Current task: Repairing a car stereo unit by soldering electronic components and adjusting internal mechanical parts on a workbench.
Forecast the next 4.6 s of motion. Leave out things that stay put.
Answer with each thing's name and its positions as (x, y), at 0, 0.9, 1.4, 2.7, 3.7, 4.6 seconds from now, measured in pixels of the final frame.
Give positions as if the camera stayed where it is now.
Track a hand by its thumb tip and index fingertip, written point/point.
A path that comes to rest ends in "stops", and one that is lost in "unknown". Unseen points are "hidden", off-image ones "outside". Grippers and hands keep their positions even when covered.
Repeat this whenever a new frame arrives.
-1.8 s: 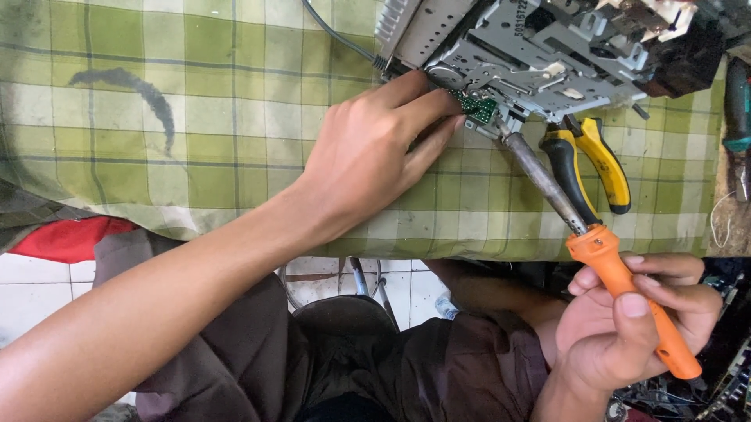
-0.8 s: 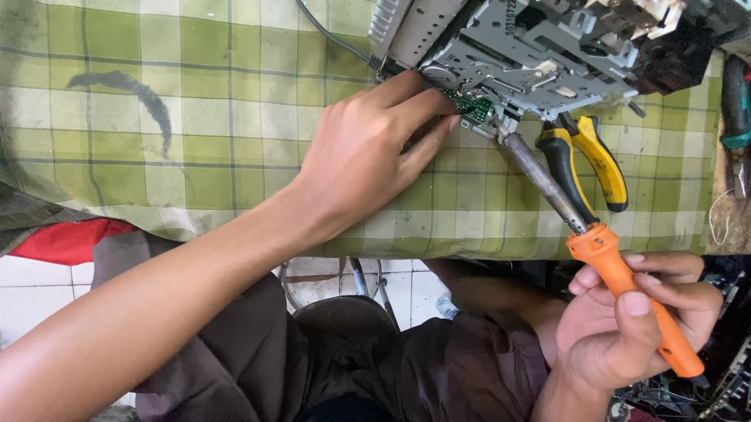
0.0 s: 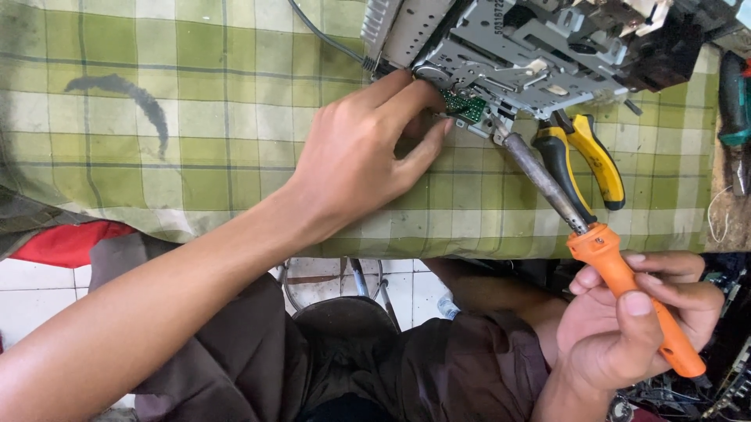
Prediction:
orange-handled soldering iron: (594, 243) (602, 246) (600, 246) (600, 250) (585, 244) (574, 235)
right hand: (638, 294)/(648, 288) (647, 301)/(656, 294) (647, 299)/(655, 296) (645, 301)/(655, 299) (625, 295)/(636, 290) (612, 285)/(626, 284)

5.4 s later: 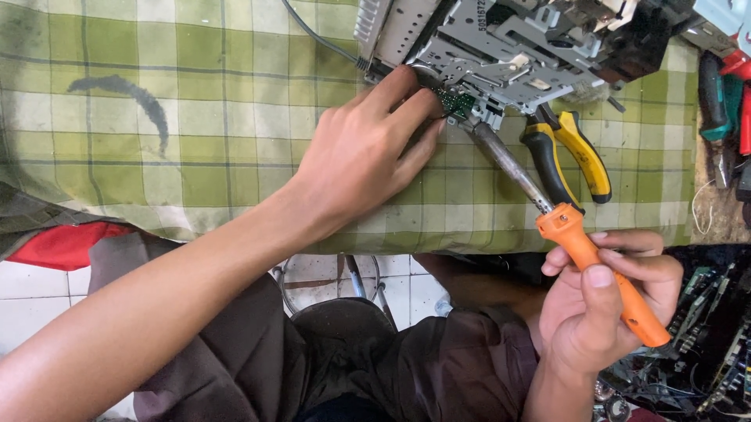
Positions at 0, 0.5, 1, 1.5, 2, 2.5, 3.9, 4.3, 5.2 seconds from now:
orange-handled soldering iron: (560, 222) (561, 223) (562, 222) (630, 239) (737, 258) outside (568, 217) (564, 219) (559, 222)
right hand: (597, 267)/(608, 267) (600, 270)/(610, 269) (601, 268)/(610, 267) (681, 292)/(687, 290) outside/(739, 308) outside (607, 263)/(618, 261) (604, 265)/(614, 264) (597, 268)/(613, 267)

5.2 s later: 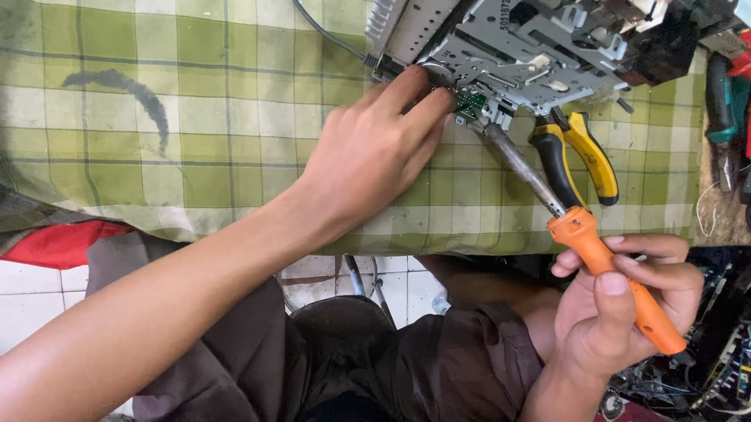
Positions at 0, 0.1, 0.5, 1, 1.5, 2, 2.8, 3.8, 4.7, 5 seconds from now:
orange-handled soldering iron: (571, 225) (572, 225) (573, 226) (598, 235) (630, 240) (693, 248) (725, 242) outside (606, 241) (610, 241)
right hand: (611, 273)/(626, 272) (610, 274)/(626, 271) (614, 275)/(626, 271) (651, 285)/(658, 280) (689, 293)/(694, 289) outside/(742, 288) outside outside (666, 285)/(672, 282) (669, 288)/(673, 284)

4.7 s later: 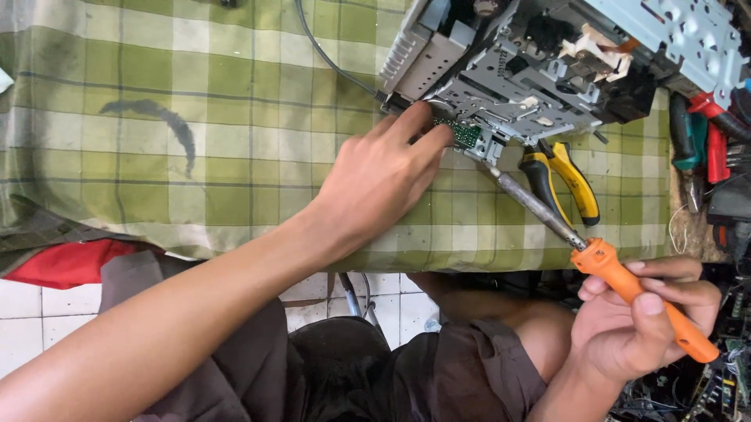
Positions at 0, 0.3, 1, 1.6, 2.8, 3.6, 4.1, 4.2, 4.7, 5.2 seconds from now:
orange-handled soldering iron: (594, 256) (597, 256) (585, 245) (580, 241) (575, 240) (574, 241) (576, 242) (576, 242) (574, 241) (581, 245)
right hand: (648, 293)/(653, 291) (650, 295)/(654, 293) (642, 281)/(643, 283) (634, 277)/(637, 279) (624, 281)/(632, 280) (625, 282)/(634, 281) (626, 282)/(634, 281) (626, 282)/(635, 282) (625, 281)/(633, 280) (634, 284)/(639, 283)

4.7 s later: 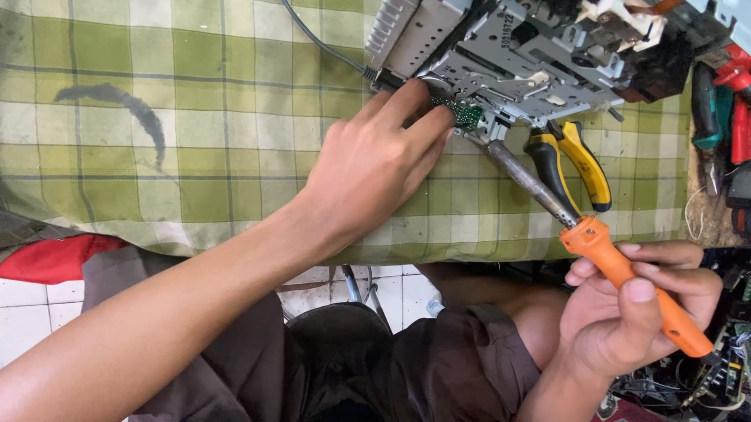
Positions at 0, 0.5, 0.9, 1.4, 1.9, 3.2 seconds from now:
orange-handled soldering iron: (584, 234) (592, 239) (606, 239) (616, 238) (631, 239) outside
right hand: (641, 281)/(649, 278) (651, 284)/(655, 281) (663, 285)/(667, 282) (671, 285)/(680, 284) (694, 291)/(694, 285) outside

